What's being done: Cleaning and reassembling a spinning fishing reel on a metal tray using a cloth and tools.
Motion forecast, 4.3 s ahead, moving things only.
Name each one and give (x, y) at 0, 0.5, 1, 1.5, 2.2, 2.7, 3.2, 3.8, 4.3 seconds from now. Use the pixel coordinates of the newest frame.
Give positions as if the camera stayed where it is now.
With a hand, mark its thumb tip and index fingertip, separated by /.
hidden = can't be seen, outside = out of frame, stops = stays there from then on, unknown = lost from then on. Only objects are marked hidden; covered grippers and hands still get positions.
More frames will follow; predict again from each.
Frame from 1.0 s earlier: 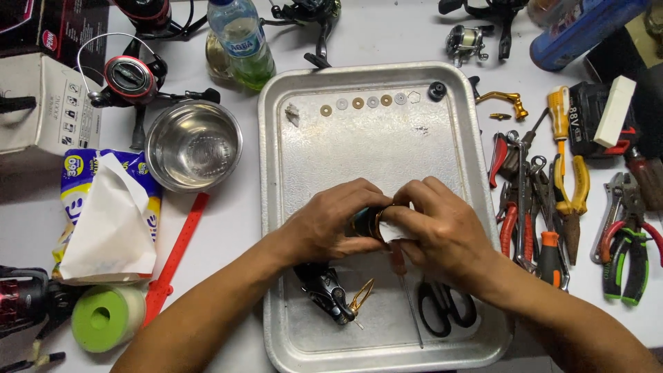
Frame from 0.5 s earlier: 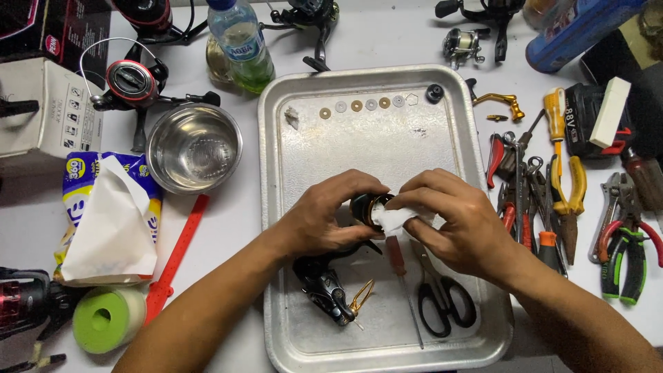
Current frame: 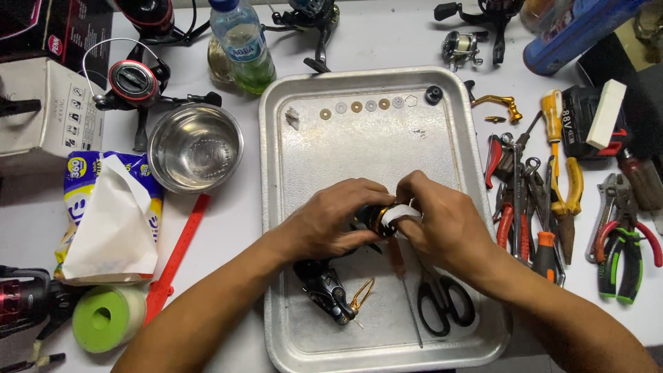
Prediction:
black and gold reel spool: (377, 219) (380, 219) (380, 205) (378, 204) (363, 216) (372, 220) (366, 224) (370, 227) (371, 232)
crumpled white tissue: (400, 214) (398, 215) (401, 202) (439, 200) (391, 218) (419, 220) (386, 237) (387, 242) (387, 233)
left hand: (385, 235)/(392, 200) (384, 235)/(396, 200) (389, 223)/(394, 184) (375, 230)/(387, 182) (371, 239)/(383, 205) (361, 232)/(386, 197) (367, 233)/(386, 212) (369, 225)/(388, 215) (372, 222)/(384, 223)
right hand: (404, 218)/(402, 198) (409, 220)/(408, 202) (411, 210)/(415, 193) (441, 212)/(442, 176) (396, 235)/(381, 208) (407, 226)/(412, 195) (386, 237)/(374, 219) (388, 232)/(380, 227) (386, 225)/(394, 228)

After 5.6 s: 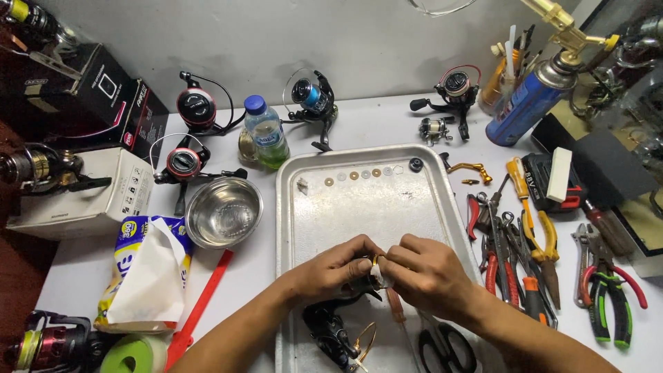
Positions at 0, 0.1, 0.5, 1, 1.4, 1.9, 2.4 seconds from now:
black and gold reel spool: (370, 271) (369, 270) (371, 271) (367, 269) (367, 259) (366, 252) (365, 253)
crumpled white tissue: (377, 270) (381, 269) (378, 271) (387, 267) (387, 260) (415, 244) (381, 273)
left hand: (369, 263)/(380, 264) (369, 266)/(381, 260) (370, 264)/(380, 265) (374, 274)/(382, 255) (375, 277)/(384, 247) (354, 256)/(375, 235) (363, 260)/(379, 242)
right hand: (381, 262)/(386, 266) (382, 262)/(389, 268) (382, 262)/(388, 269) (393, 267)/(397, 269) (389, 265)/(394, 266) (404, 239)/(404, 238) (384, 276)/(379, 268)

